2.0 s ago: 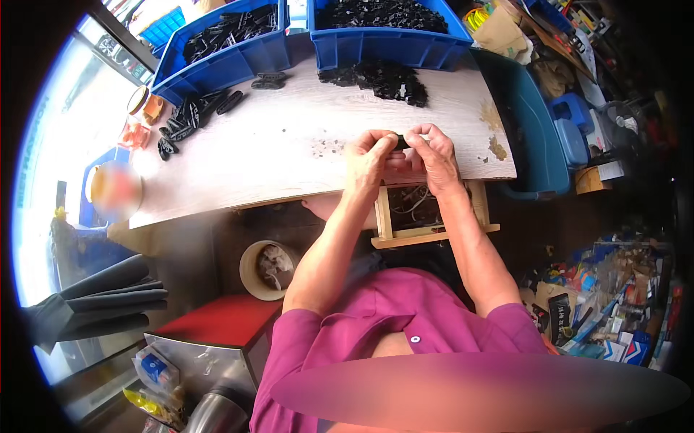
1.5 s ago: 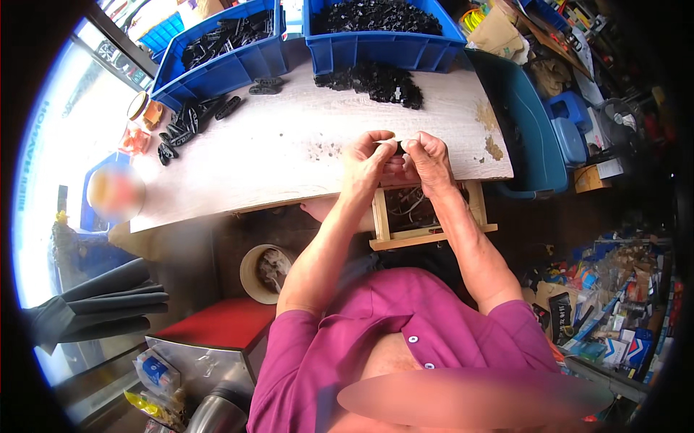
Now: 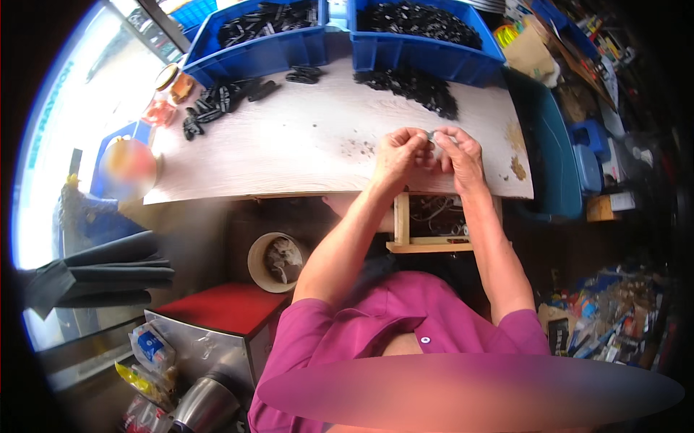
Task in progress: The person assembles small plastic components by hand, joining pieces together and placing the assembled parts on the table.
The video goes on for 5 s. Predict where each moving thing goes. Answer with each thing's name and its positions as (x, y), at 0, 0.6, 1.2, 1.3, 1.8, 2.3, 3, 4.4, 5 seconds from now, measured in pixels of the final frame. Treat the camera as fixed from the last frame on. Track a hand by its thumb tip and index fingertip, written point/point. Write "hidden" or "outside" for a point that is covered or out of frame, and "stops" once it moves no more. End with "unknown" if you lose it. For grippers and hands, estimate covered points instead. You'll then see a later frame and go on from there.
black oblong plastic housing: (301, 79) (301, 79) (323, 92) (328, 94) (341, 93) (362, 112) (426, 146) stops
left hand: (423, 135)/(428, 138) (405, 129)/(400, 126) (335, 105)/(325, 95) (337, 106)/(330, 95) (353, 106)/(348, 99) (357, 121)/(355, 109) (437, 150)/(434, 146) (409, 141)/(419, 135) (413, 145)/(422, 136)
right hand: (437, 137)/(436, 135) (441, 142)/(440, 142) (442, 139)/(441, 141) (440, 138)/(440, 141) (442, 139)/(442, 142) (447, 136)/(445, 137) (442, 142)/(442, 140) (442, 135)/(440, 155) (446, 136)/(444, 153)

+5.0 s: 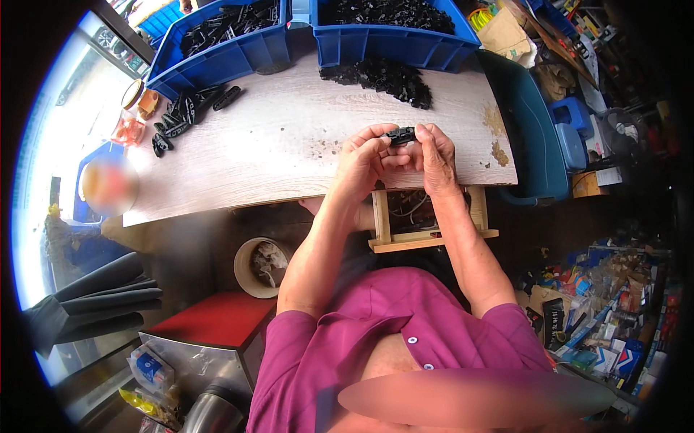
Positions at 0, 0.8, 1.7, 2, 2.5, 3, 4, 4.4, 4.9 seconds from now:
black oblong plastic housing: (400, 135) (388, 136) (390, 133) (361, 126) (355, 128) (355, 128) (379, 139) (391, 140) (398, 140)
small black clip with spring: hidden hidden (406, 113) (403, 115) (399, 117) (395, 125) (403, 124) hidden hidden
left hand: (386, 138)/(394, 128) (392, 138)/(394, 137) (382, 134)/(383, 129) (358, 131)/(351, 122) (400, 128)/(400, 127) (388, 128)/(390, 134) (390, 145)/(382, 134) (408, 141)/(402, 133) (401, 135)/(403, 134)
right hand: (420, 126)/(419, 144) (400, 140)/(400, 136) (405, 121)/(404, 118) (403, 122)/(405, 121) (404, 121)/(407, 124) (397, 130)/(397, 129) (414, 125)/(411, 121) (410, 131)/(408, 128) (406, 130)/(402, 129)

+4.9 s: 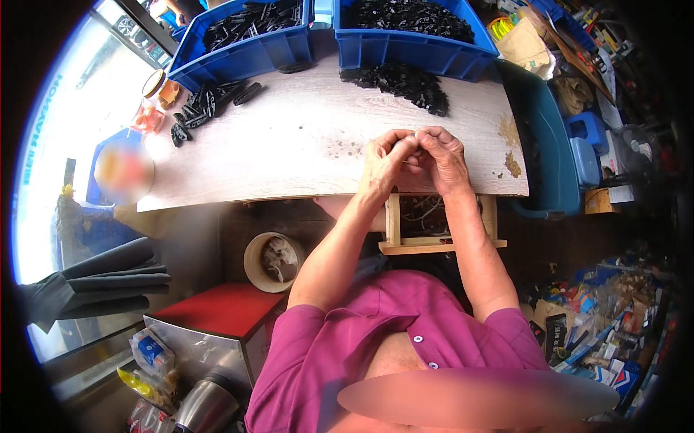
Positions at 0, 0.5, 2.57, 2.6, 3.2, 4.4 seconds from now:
black oblong plastic housing: (294, 67) (294, 67) (294, 67) (294, 67) (294, 67) (325, 102)
left hand: (417, 141)/(418, 140) (400, 134)/(400, 133) (407, 134)/(410, 138) (407, 134)/(409, 138) (290, 81)/(285, 65) (325, 112)/(321, 104)

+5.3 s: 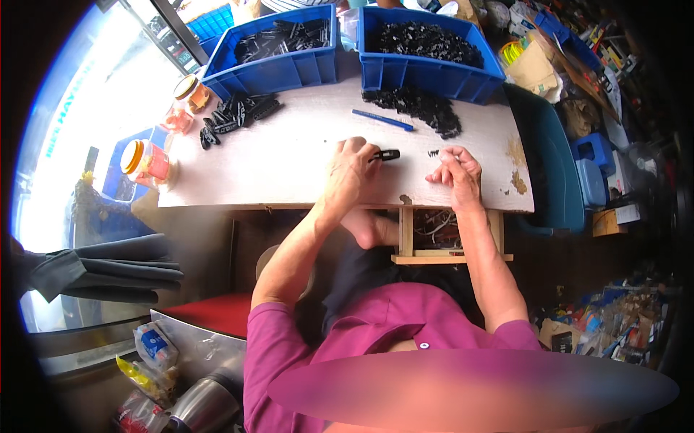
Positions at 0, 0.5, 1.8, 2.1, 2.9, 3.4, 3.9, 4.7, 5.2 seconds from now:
black oblong plastic housing: (384, 156) (421, 166) (431, 167) (508, 144) hidden hidden hidden hidden hidden
small black clip with spring: hidden hidden hidden hidden hidden hidden (452, 138) (440, 157) (426, 159)
wooden drawer: (449, 236) (449, 236) (449, 236) (449, 236) (449, 236) (456, 241) (444, 229) (434, 214) (434, 214)
left hand: (376, 162)/(377, 150) (426, 172)/(423, 163) (419, 161)/(418, 156) (366, 119)/(367, 110) (434, 230)/(438, 223) (439, 259)/(446, 232) (429, 239)/(443, 208) (437, 143)/(435, 151) (422, 161)/(421, 162)
right hand: (443, 155)/(442, 155) (438, 162)/(437, 159) (445, 158)/(441, 169) (520, 147)/(507, 157) (480, 151)/(479, 153) (449, 139)/(453, 134) (453, 143)/(457, 145) (442, 159)/(444, 162) (431, 163)/(430, 157)

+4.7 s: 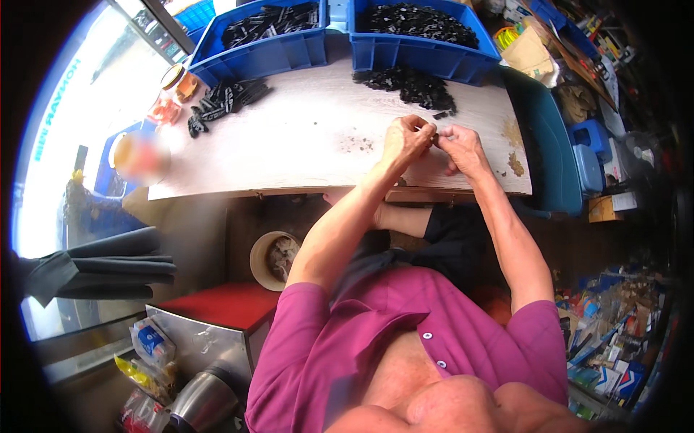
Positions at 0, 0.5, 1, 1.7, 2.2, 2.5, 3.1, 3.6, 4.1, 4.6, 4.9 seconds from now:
black oblong plastic housing: hidden hidden hidden (276, 96) (298, 113) (350, 128) (406, 147) (413, 146) (414, 150) (523, 129) hidden
small black clip with spring: (436, 137) (422, 139) (417, 142) (427, 139) (425, 135) (428, 132) hidden hidden hidden hidden hidden
left hand: (433, 123)/(431, 131) (417, 141)/(417, 142) (413, 141)/(412, 141) (282, 103)/(273, 92) (303, 115)/(296, 111) (354, 134)/(349, 121) (422, 152)/(418, 145) (408, 141)/(411, 144) (409, 141)/(409, 136) (430, 117)/(428, 116) (437, 128)/(435, 127)
right hand: (438, 139)/(440, 142) (427, 143)/(426, 138) (425, 146)/(424, 142) (434, 138)/(435, 140) (435, 135)/(434, 136) (438, 133)/(435, 133) (422, 141)/(421, 140) (420, 139)/(419, 140) (419, 140)/(423, 152) (532, 132)/(519, 136) (469, 126)/(466, 132)

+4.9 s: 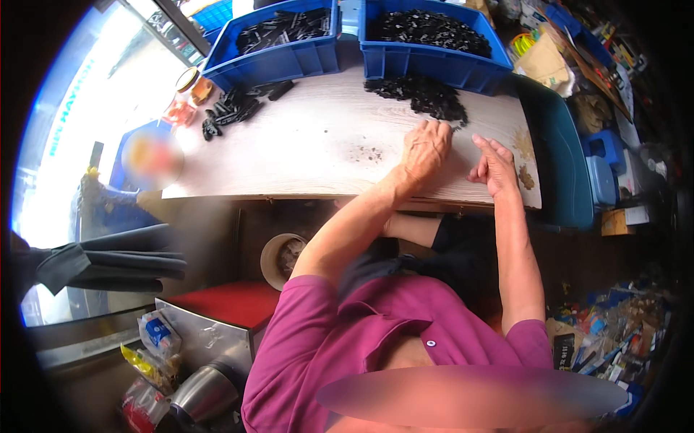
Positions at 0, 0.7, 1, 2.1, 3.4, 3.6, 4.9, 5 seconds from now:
black oblong plastic housing: (280, 90) (280, 90) (280, 90) (280, 88) (329, 114) (336, 115) (393, 147) (393, 145)
small black clip with spring: (454, 134) (458, 141) (455, 143) (445, 152) (447, 149) (450, 149) stops
left hand: (445, 138)/(443, 137) (454, 144)/(451, 146) (445, 140)/(445, 144) (293, 85)/(284, 84) (328, 123)/(325, 109) (338, 125)/(332, 115) (390, 149)/(388, 141) (387, 146)/(384, 136)
right hand: (478, 136)/(475, 141) (459, 141)/(463, 153) (455, 145)/(456, 156) (455, 150)/(456, 152) (455, 148)/(457, 150) stops

